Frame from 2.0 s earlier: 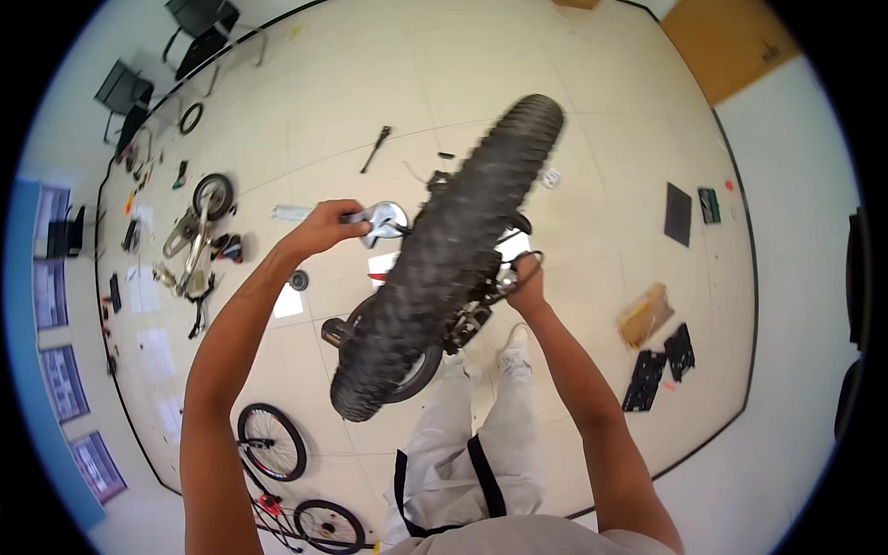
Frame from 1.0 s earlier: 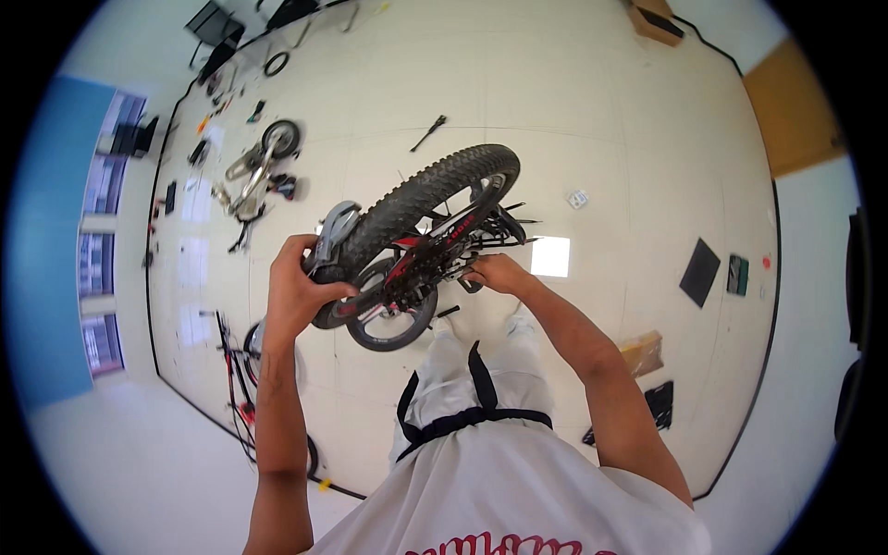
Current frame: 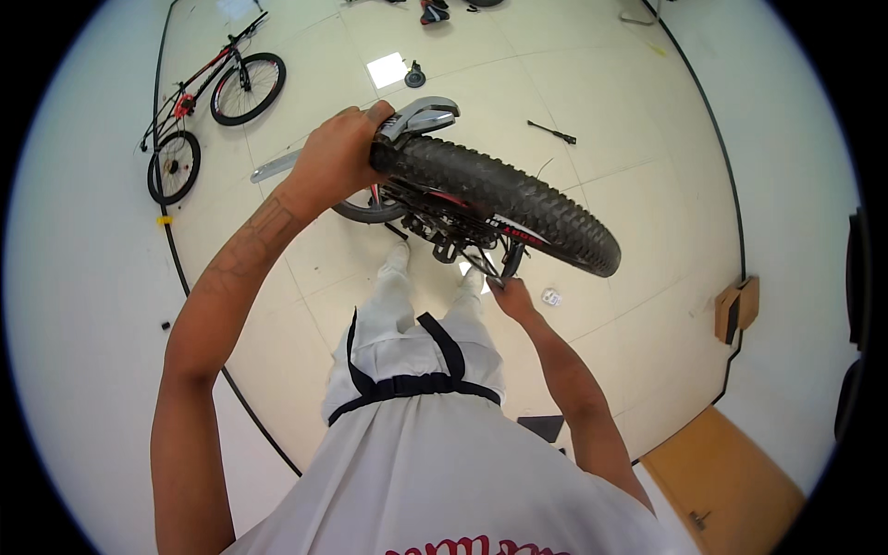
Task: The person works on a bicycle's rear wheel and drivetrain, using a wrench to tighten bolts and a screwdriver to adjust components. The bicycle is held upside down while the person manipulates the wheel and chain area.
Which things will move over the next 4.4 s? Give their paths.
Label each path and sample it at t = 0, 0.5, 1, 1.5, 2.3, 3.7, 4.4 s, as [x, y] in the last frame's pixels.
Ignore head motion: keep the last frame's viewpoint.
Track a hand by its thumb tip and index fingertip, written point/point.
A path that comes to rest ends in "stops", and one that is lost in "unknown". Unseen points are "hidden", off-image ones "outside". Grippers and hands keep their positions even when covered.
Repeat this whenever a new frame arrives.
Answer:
black and red mag-wheel bicycle: [458, 215] [451, 228] [444, 231] [457, 224] [458, 225] [436, 212] [507, 209]
large silver adjustable wrench: [354, 139] [362, 128] [358, 125] [353, 129] [375, 117] [355, 138] [383, 154]
smaller silver adjustable wrench: [486, 269] [495, 259] [485, 243] [488, 246] [473, 238] [503, 277] [509, 305]
left hand: [385, 170]/[387, 123] [397, 157]/[405, 109] [397, 154]/[404, 106] [388, 158]/[394, 112] [391, 151]/[398, 109] [395, 154]/[390, 118] [399, 181]/[420, 126]
right hand: [489, 283]/[495, 287] [495, 266]/[504, 274] [491, 249]/[496, 250] [492, 255]/[495, 257] [472, 246]/[469, 243] [543, 288]/[528, 290] [503, 281]/[491, 289]

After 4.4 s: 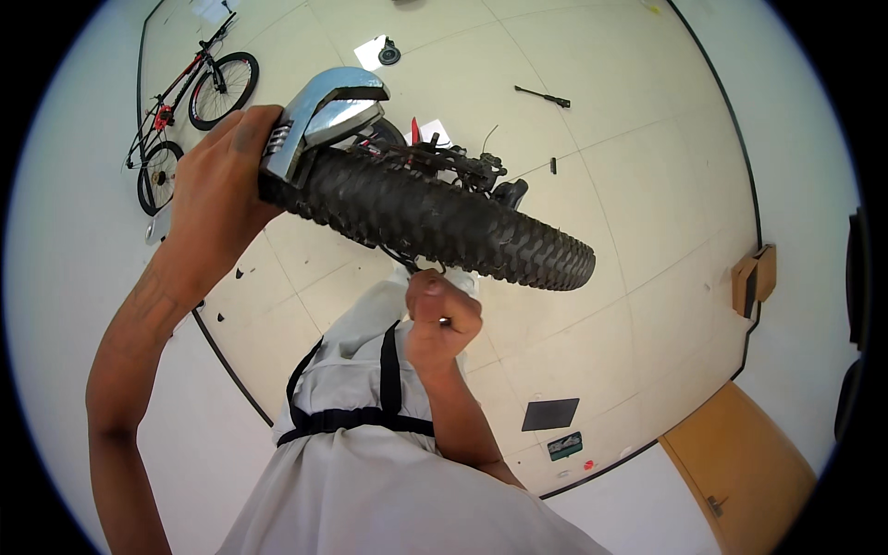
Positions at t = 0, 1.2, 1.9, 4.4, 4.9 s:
black and red mag-wheel bicycle: [423, 194] [393, 237] [465, 211] hidden [464, 113]
large silver adjustable wrench: [250, 160] [269, 156] [275, 108] hidden [293, 137]
smaller silver adjustable wrench: [441, 316] [438, 293] [588, 423] [589, 160] [579, 137]
left hand: [286, 182]/[279, 115] [315, 177]/[313, 121] [306, 138]/[302, 77] unknown
right hand: [430, 287]/[418, 297] [415, 263]/[405, 290] [538, 417]/[557, 419] [579, 137]/[580, 139] [570, 138]/[566, 133]

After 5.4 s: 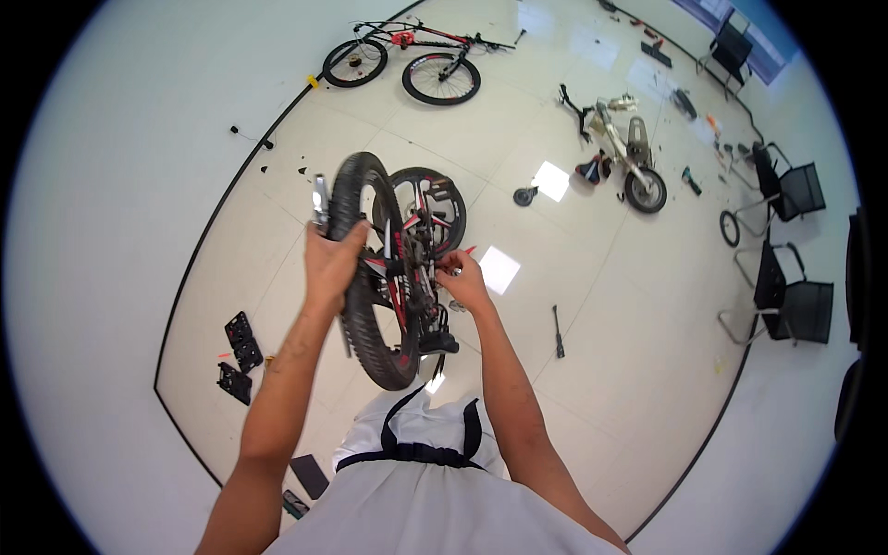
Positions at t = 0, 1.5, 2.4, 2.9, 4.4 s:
black and red mag-wheel bicycle: [405, 271] [376, 272] [363, 283] [366, 287] [358, 288]
large silver adjustable wrench: [325, 243] [317, 236] [313, 235] stops
left hand: [366, 226]/[345, 224] [359, 233]/[338, 237] [353, 234]/[331, 238] [352, 231]/[329, 237] [345, 231]/[322, 238]
right hand: [438, 274]/[444, 268] [429, 273]/[428, 264] [432, 268]/[428, 262] [426, 251]/[430, 264] [423, 263]/[423, 272]

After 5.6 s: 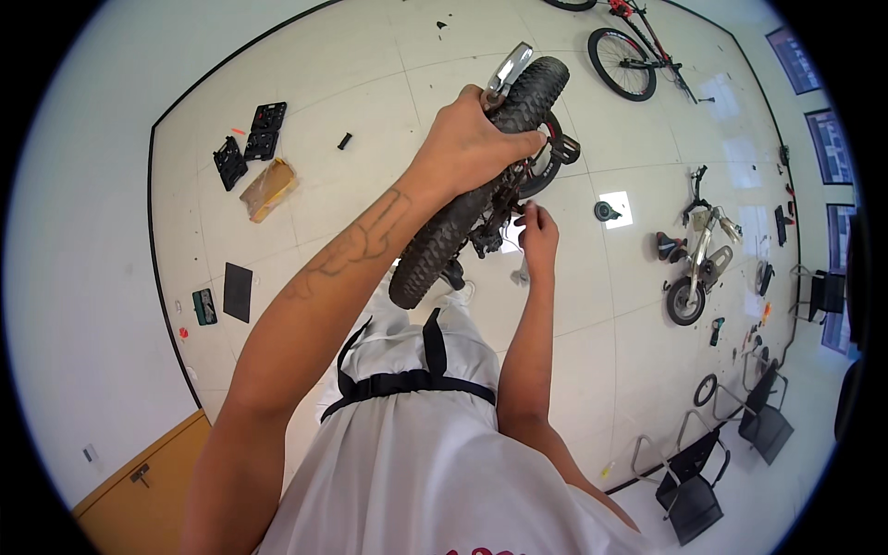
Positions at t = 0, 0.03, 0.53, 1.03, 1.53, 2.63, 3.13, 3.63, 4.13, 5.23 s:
black and red mag-wheel bicycle: [493, 194] [493, 194] [494, 199] [496, 197] [497, 195] [475, 210] [410, 165] [413, 148] [416, 152] [446, 148]
large silver adjustable wrench: [488, 100] [489, 101] [490, 102] [489, 95] [486, 95] [454, 153] [462, 148] [487, 157] [557, 182] outside
smaller silver adjustable wrench: [524, 264] [527, 267] [522, 255] [528, 267] [520, 247] [547, 260] [606, 274] [593, 214] [608, 230] [600, 261]
left hand: [540, 143]/[491, 118] [541, 143]/[492, 119] [543, 145]/[497, 122] [539, 144]/[490, 115] [531, 141]/[502, 121] [538, 145]/[486, 103] [542, 155]/[532, 101] [568, 185]/[572, 118] [582, 218]/[619, 156] [579, 237]/[579, 222]
right hand: [526, 208]/[515, 217] [527, 207]/[514, 217] [534, 205]/[517, 221] [526, 207]/[517, 209] [520, 211]/[514, 212] [575, 213]/[549, 214] [747, 340]/[706, 311] [594, 192]/[590, 193] [652, 238]/[639, 243] unknown

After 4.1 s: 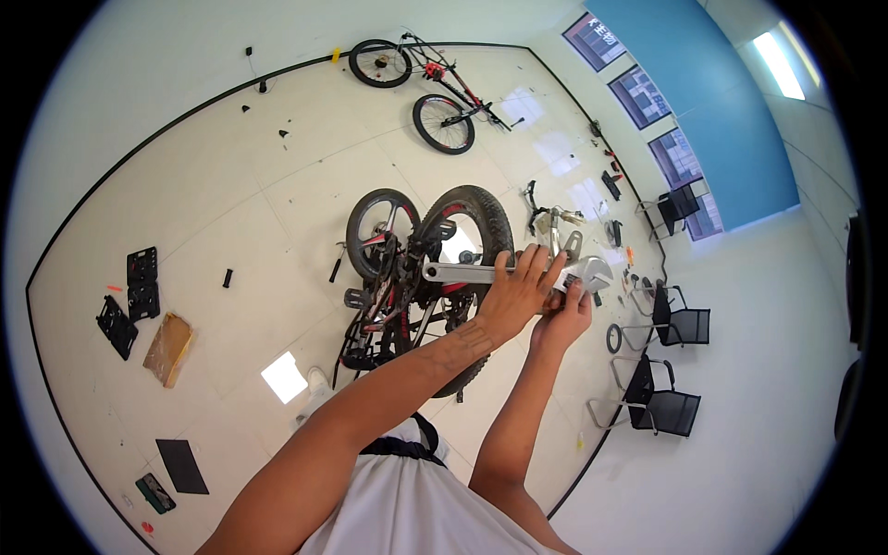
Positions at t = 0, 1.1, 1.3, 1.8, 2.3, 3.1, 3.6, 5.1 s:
black and red mag-wheel bicycle: [416, 284] [436, 276] [434, 272] [451, 294] [498, 309] [522, 307] [508, 309] [502, 301]
large silver adjustable wrench: [520, 275] [684, 369] [727, 434] [554, 402] [498, 369] [494, 341] [489, 339] [492, 323]
smaller silver adjustable wrench: [558, 289] [554, 304] [548, 302] [534, 301] [527, 302] [502, 299] [504, 291] [492, 292]
left hand: [539, 288]/[559, 254] [538, 298]/[535, 290] [531, 293]/[528, 285] [518, 287]/[514, 281] [519, 288]/[519, 283] [528, 278]/[523, 280] [524, 275]/[520, 278] [518, 273]/[511, 275]
right hand: [579, 282]/[573, 287] [719, 402]/[712, 394] [763, 461]/[760, 434] [577, 378]/[560, 384] [496, 345]/[499, 334] [474, 320]/[475, 306] [473, 318]/[475, 304] [465, 308]/[471, 313]

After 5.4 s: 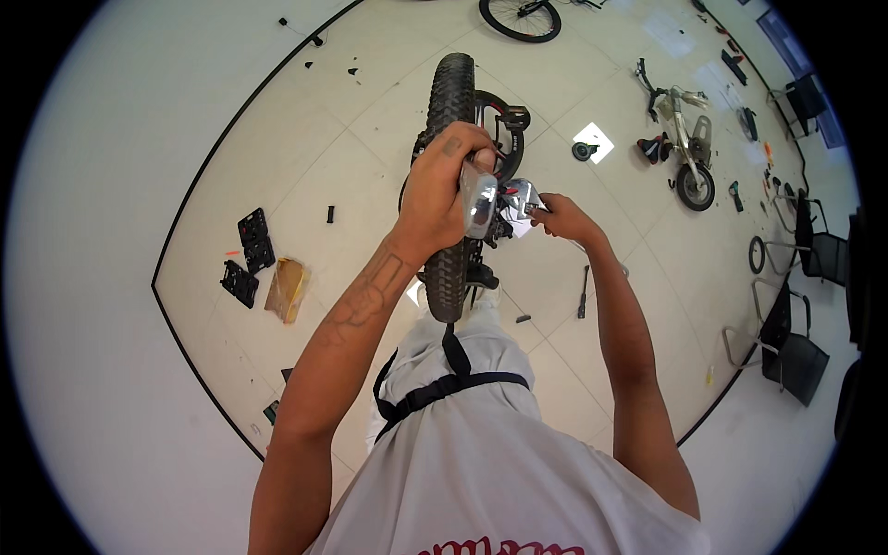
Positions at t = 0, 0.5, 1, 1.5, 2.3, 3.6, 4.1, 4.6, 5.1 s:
black and red mag-wheel bicycle: [469, 194] [479, 190] [477, 188] [480, 187] [478, 184] [483, 181] [473, 187] [467, 189] [449, 189]
large silver adjustable wrench: [562, 225] [567, 227] [575, 219] [582, 207] [570, 215] [542, 258] [562, 239] [543, 243] [535, 239]
smaller silver adjustable wrench: [476, 194] [439, 192] [440, 193] [418, 190] [414, 210] [406, 204] [463, 205] [457, 204] [453, 186]
left hand: [488, 153]/[488, 157] [480, 149]/[488, 157] [488, 151]/[488, 154] [480, 148]/[484, 160] [471, 149]/[474, 157] [471, 150]/[473, 158] [487, 148]/[484, 156] [482, 147]/[482, 153] [480, 151]/[481, 153]
right hand: [529, 208]/[533, 214] [525, 211]/[536, 213] [524, 207]/[542, 207] [529, 200]/[549, 209] [517, 196]/[537, 209] [527, 226]/[526, 231] [517, 213]/[545, 222] [522, 226]/[534, 229] [518, 221]/[529, 228]

